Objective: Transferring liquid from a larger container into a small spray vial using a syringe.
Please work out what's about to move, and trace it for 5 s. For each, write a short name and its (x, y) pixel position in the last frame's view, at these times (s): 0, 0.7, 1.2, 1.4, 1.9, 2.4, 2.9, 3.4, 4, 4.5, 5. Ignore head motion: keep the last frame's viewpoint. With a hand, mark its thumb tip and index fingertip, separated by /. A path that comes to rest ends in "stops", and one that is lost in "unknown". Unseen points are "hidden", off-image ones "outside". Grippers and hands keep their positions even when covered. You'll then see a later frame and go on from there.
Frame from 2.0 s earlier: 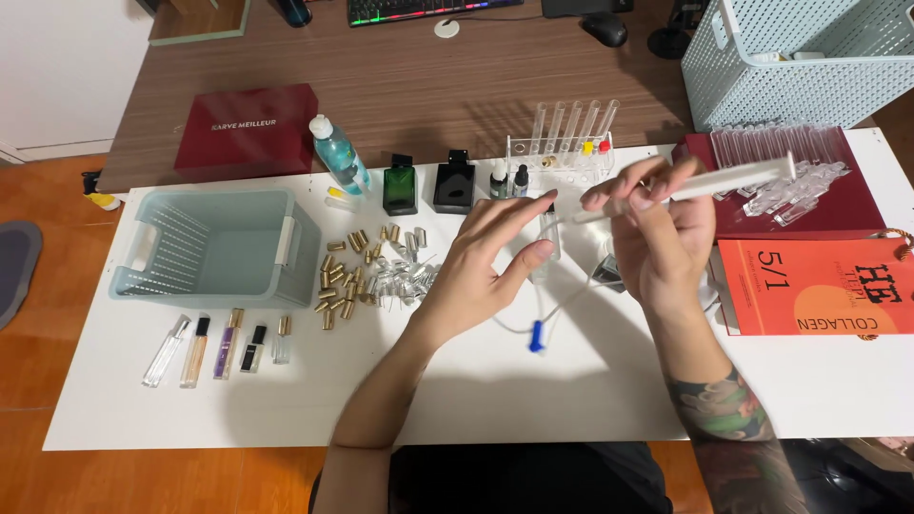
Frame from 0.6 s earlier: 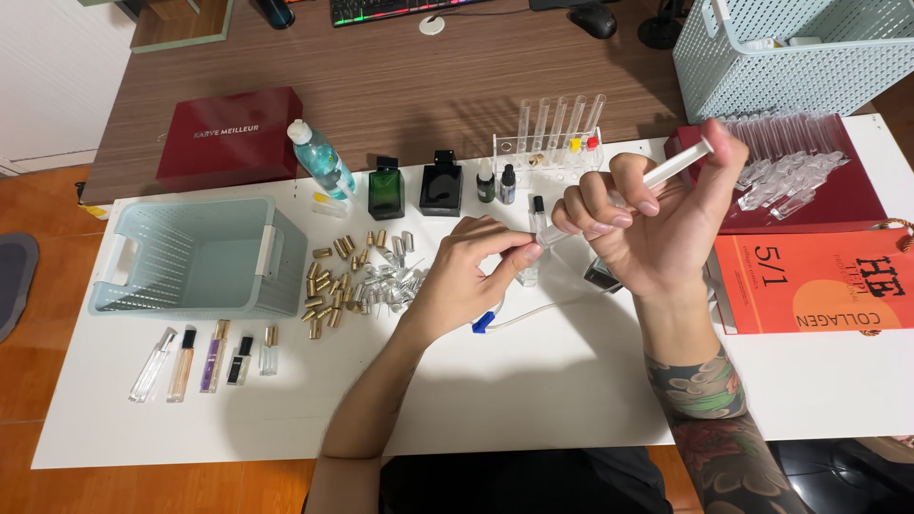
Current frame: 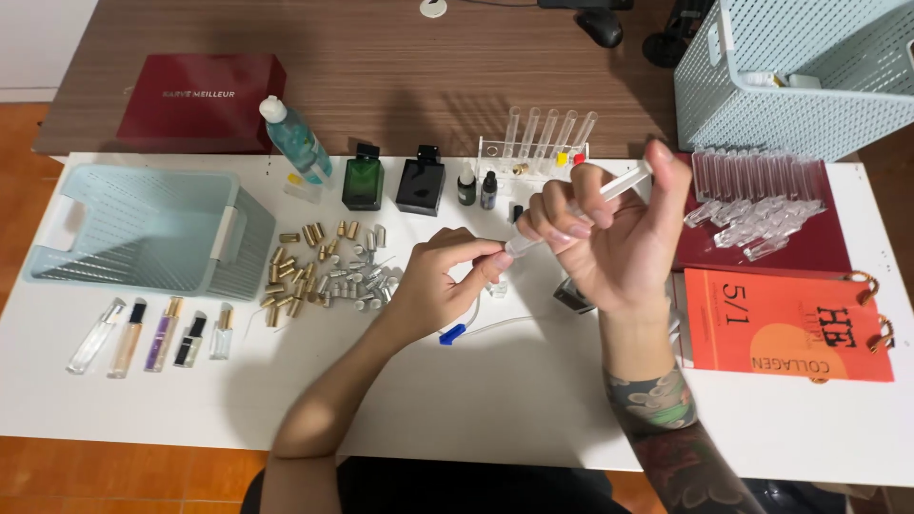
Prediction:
clear plastic syringe: (574, 214) (581, 216) (584, 234) (584, 232) (579, 220) (581, 228) (619, 258) (525, 304) (518, 320) (517, 319) (516, 328)
clear tube with blue clamp: (451, 334) (458, 337) (453, 338) (451, 339) (443, 333) (442, 340) (445, 363) (472, 328) (489, 302) (478, 303) (471, 298)
left hand: (507, 264)/(505, 255) (504, 265)/(507, 258) (507, 272)/(507, 262) (507, 274)/(509, 262) (500, 262)/(506, 258) (501, 262)/(509, 265) (500, 283)/(501, 302) (427, 206)/(452, 218) (479, 293)/(488, 272) (459, 286)/(467, 279) (460, 294)/(463, 263)
right hand: (666, 148)/(615, 237) (668, 155)/(616, 241) (677, 177)/(619, 256) (681, 180)/(619, 259) (671, 162)/(617, 239) (660, 170)/(626, 246) (748, 246)/(656, 288) (489, 332)/(488, 281) (496, 321)/(487, 300) (492, 322)/(487, 284) (489, 333)/(486, 297)

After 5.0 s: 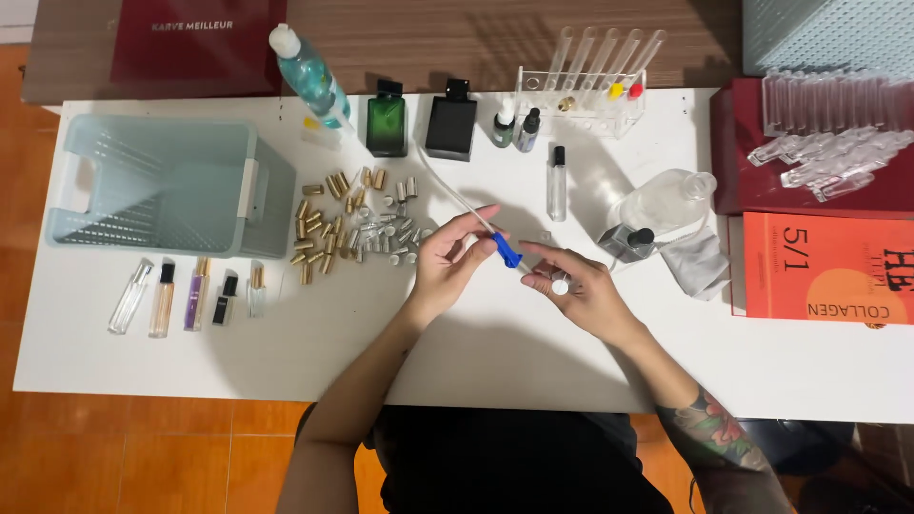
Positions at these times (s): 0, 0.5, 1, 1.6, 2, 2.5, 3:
clear tube with blue clamp: (506, 251) (504, 254) (528, 278) (515, 274) (500, 283) (520, 286) (495, 279)
left hand: (492, 246)/(494, 210) (481, 239)/(487, 225) (505, 261)/(509, 252) (510, 280)/(512, 274) (506, 279)/(508, 278) (517, 285)/(514, 276) (494, 269)/(492, 256)
right hand: (525, 287)/(521, 248) (524, 292)/(521, 252) (523, 290)/(522, 267) (516, 284)/(525, 274) (509, 298)/(526, 281) (519, 304)/(530, 281) (540, 280)/(536, 261)

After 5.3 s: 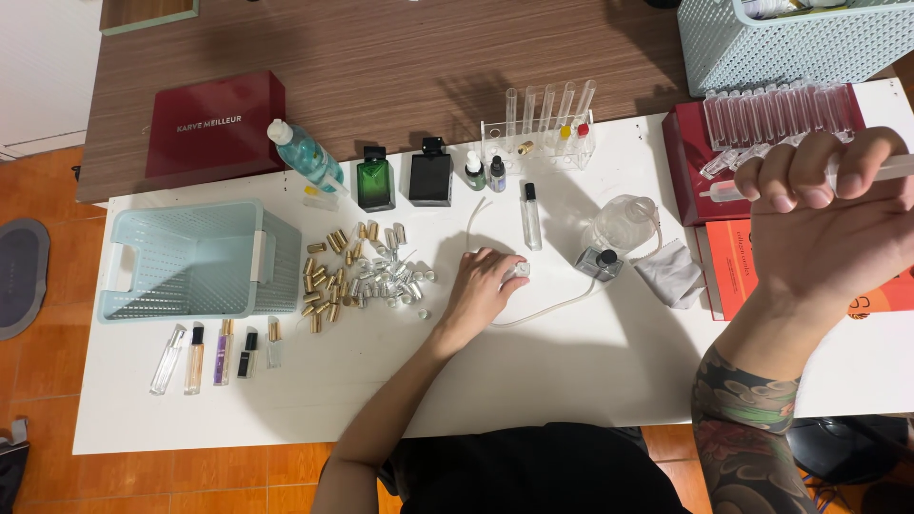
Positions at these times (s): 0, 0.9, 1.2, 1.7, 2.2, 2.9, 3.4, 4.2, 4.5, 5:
clear plastic syringe: hidden (764, 180) (755, 183) (741, 184) (745, 166) (728, 232) (648, 224) (694, 186) (722, 198) (741, 209)
small clear glass vial: (517, 271) (505, 258) (504, 258) (493, 262) (488, 272) (499, 285) (510, 278) (519, 272) stops
left hand: (527, 282)/(522, 260) (510, 275)/(504, 243) (509, 281)/(500, 248) (501, 278)/(493, 248) (502, 288)/(493, 256) (511, 303)/(505, 270) (523, 300)/(517, 269) (530, 296)/(525, 262) (525, 287)/(520, 254) (527, 285)/(520, 255)

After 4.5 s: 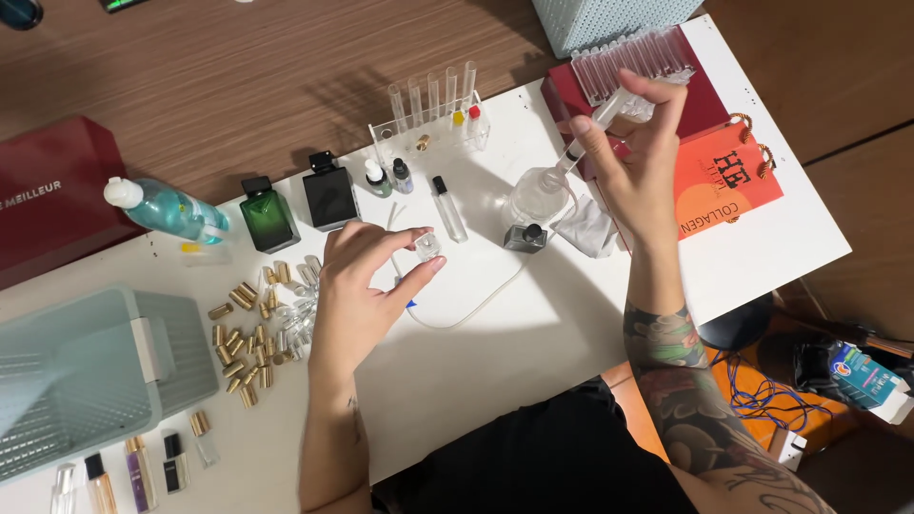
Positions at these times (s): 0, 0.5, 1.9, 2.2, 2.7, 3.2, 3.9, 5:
clear plastic syringe: (593, 131) (609, 138) (544, 173) (523, 179) (498, 191) (490, 197) (484, 213) (774, 135)
small clear glass vial: (427, 247) (428, 247) (424, 258) (435, 262) (449, 257) (453, 255) (455, 257) (430, 254)
left hand: (439, 266)/(424, 234) (440, 264)/(424, 234) (441, 275)/(422, 246) (451, 280)/(438, 248) (462, 274)/(447, 245) (463, 273)/(446, 245) (466, 273)/(447, 248) (445, 259)/(434, 244)
right hand: (581, 121)/(629, 95) (597, 132)/(641, 111) (541, 176)/(583, 119) (526, 175)/(570, 136) (502, 188)/(539, 154) (498, 194)/(530, 158) (508, 198)/(526, 181) (830, 139)/(775, 121)

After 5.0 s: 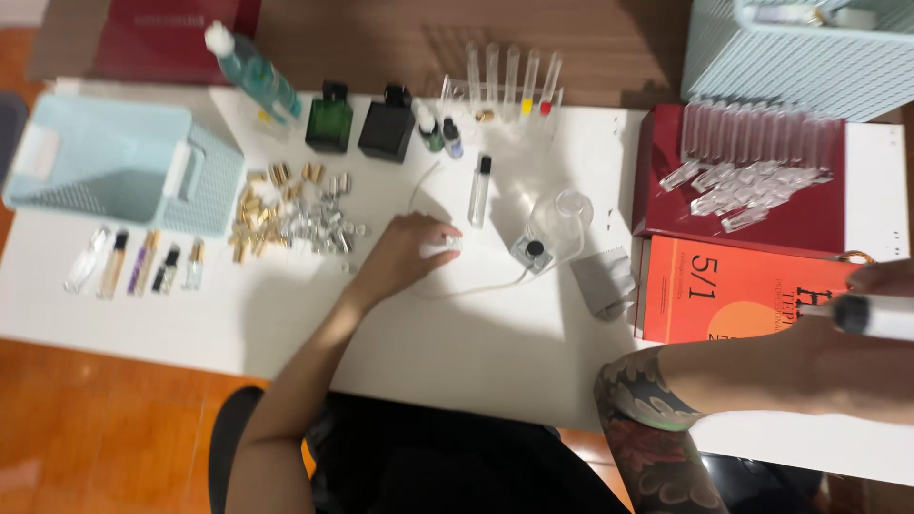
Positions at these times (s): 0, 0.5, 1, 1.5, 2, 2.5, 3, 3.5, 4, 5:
clear plastic syringe: (878, 316) (860, 302) (853, 299) (770, 294) (610, 339) (491, 302) (447, 284) (429, 292) (435, 284) (423, 292)
clear tube with blue clamp: (436, 294) (436, 294) (406, 241) (411, 245) (395, 271) (373, 290) (374, 283) (372, 274) (371, 270) (359, 270)
small clear glass vial: (444, 244) (447, 236) (441, 281) stops
left hand: (457, 257)/(456, 240) (456, 251)/(458, 214) (434, 189)/(427, 175) (442, 197)/(436, 182) (396, 227)/(397, 209) (363, 283)/(358, 272) (355, 269)/(354, 260) (360, 271)/(353, 260) (357, 263)/(353, 253) (357, 245)/(358, 262)
right hand: outside/(891, 300) (902, 347)/(870, 298) (905, 368)/(847, 311) (847, 340)/(795, 312) (614, 368)/(722, 367) (498, 303)/(505, 280) (432, 294)/(451, 268) (420, 302)/(420, 270) (423, 295)/(426, 267) (414, 304)/(413, 269)

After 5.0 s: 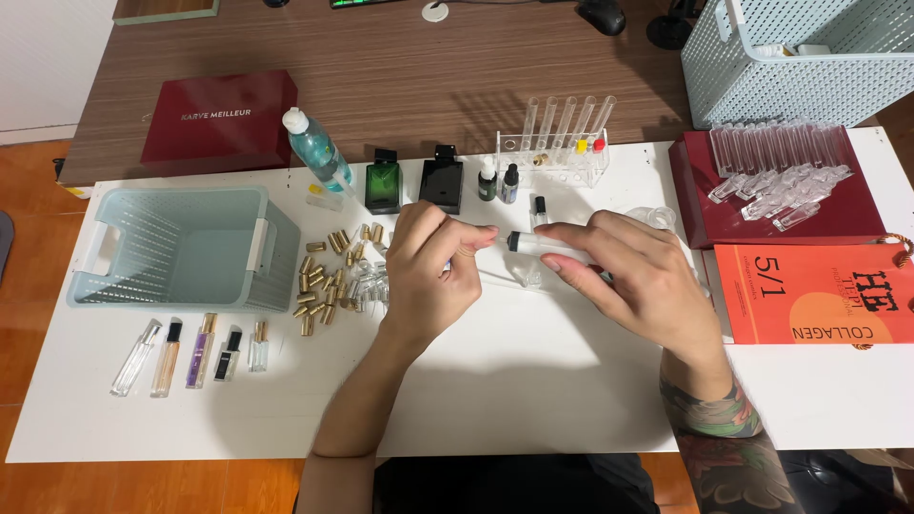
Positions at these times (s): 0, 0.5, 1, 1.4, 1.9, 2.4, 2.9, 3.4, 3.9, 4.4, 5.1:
clear plastic syringe: (560, 250) (647, 245) (721, 229) (710, 229) (720, 229) (716, 231) (600, 268) (539, 271) (509, 272) (508, 283) (505, 285)
clear tube with blue clamp: (454, 267) (491, 244) (517, 240) (519, 250) (512, 257) (513, 260) (459, 280) (441, 253) (450, 226) (444, 204) (449, 205)
left hand: (472, 229)/(485, 237) (498, 243)/(502, 223) (510, 244)/(517, 250) (517, 264)/(523, 250) (506, 274)/(523, 244) (507, 277)/(527, 242) (569, 318)/(587, 257) (502, 261)/(540, 261) (470, 247)/(508, 263) (455, 227)/(490, 250) (449, 218)/(483, 241)
right hand: (551, 265)/(549, 230) (623, 258)/(629, 226) (718, 226)/(712, 205) (704, 229)/(703, 209) (709, 227)/(706, 211) (707, 230)/(704, 214) (601, 274)/(611, 233) (569, 292)/(569, 291) (534, 311)/(535, 309) (531, 322)/(536, 321) (536, 335)/(542, 337)

